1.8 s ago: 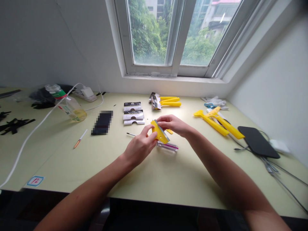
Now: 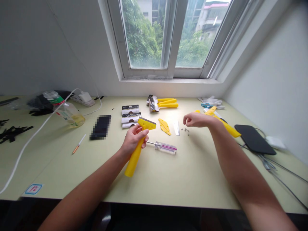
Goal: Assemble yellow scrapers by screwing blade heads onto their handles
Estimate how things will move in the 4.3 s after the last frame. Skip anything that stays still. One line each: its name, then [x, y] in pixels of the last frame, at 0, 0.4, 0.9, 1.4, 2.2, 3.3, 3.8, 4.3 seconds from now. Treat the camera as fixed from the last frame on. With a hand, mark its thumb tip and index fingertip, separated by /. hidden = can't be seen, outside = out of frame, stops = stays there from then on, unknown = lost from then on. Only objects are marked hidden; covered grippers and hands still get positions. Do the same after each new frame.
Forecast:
right hand: [188, 126]/[185, 126] [169, 129]/[166, 130] [159, 128]/[155, 128] [155, 128]/[155, 129] [155, 131]/[154, 125] [154, 129]/[155, 130] [152, 126]/[154, 122] [150, 127]/[151, 123]

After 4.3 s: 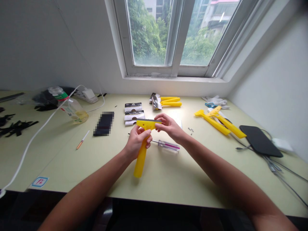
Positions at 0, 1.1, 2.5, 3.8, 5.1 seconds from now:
yellow scraper with metal blade: [143, 147] [137, 140] stops
screwdriver with clear purple handle: [162, 144] [188, 110] [176, 112] [178, 112] [181, 112]
left hand: [153, 131]/[149, 127] [143, 124]/[136, 120] [144, 125]/[135, 124] [143, 125]/[137, 122] [145, 124]/[140, 121]
right hand: [154, 125]/[155, 121] [201, 110]/[199, 102] [189, 118]/[181, 103] [186, 106]/[186, 97] [198, 100]/[196, 98]

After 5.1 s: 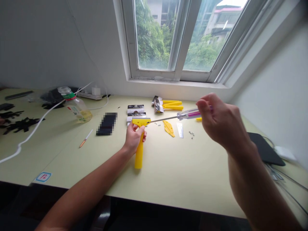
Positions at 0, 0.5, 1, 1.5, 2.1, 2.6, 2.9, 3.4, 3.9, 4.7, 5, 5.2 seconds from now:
yellow scraper with metal blade: [140, 142] [141, 143] [140, 144] [140, 144] [141, 144] [140, 144] [140, 143] [134, 135] [141, 136] [142, 140] stops
screwdriver with clear purple handle: [183, 116] [185, 114] [183, 114] [180, 116] [179, 116] [176, 116] [178, 115] [175, 139] [164, 144] stops
left hand: [147, 126]/[142, 122] [147, 126]/[143, 123] [147, 127]/[142, 123] [147, 127]/[142, 124] [146, 127]/[141, 125] [147, 127]/[141, 125] [148, 127]/[142, 125] [131, 117]/[133, 117] [143, 122]/[138, 119] [148, 125]/[140, 121] [150, 124]/[146, 122] [151, 125]/[148, 124]
right hand: [200, 105]/[198, 103] [197, 107]/[198, 96] [193, 108]/[195, 98] [190, 110]/[191, 102] [189, 117]/[190, 100] [186, 115]/[185, 101] [186, 117]/[184, 107] [189, 146]/[183, 141] [164, 129]/[162, 130] [162, 116]/[163, 116] [155, 124]/[155, 125] [156, 125]/[156, 127]

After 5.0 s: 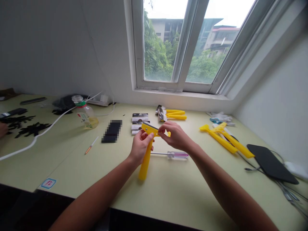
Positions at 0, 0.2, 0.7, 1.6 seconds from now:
yellow scraper with metal blade: [147, 150] [147, 150] [148, 149] [152, 143]
left hand: [155, 133]/[152, 131] [156, 134]/[153, 133] [158, 138]/[150, 126] [156, 142]/[162, 133]
right hand: [160, 133]/[160, 135] [161, 135]/[161, 136] [159, 135]/[158, 133] [195, 143]/[195, 143]

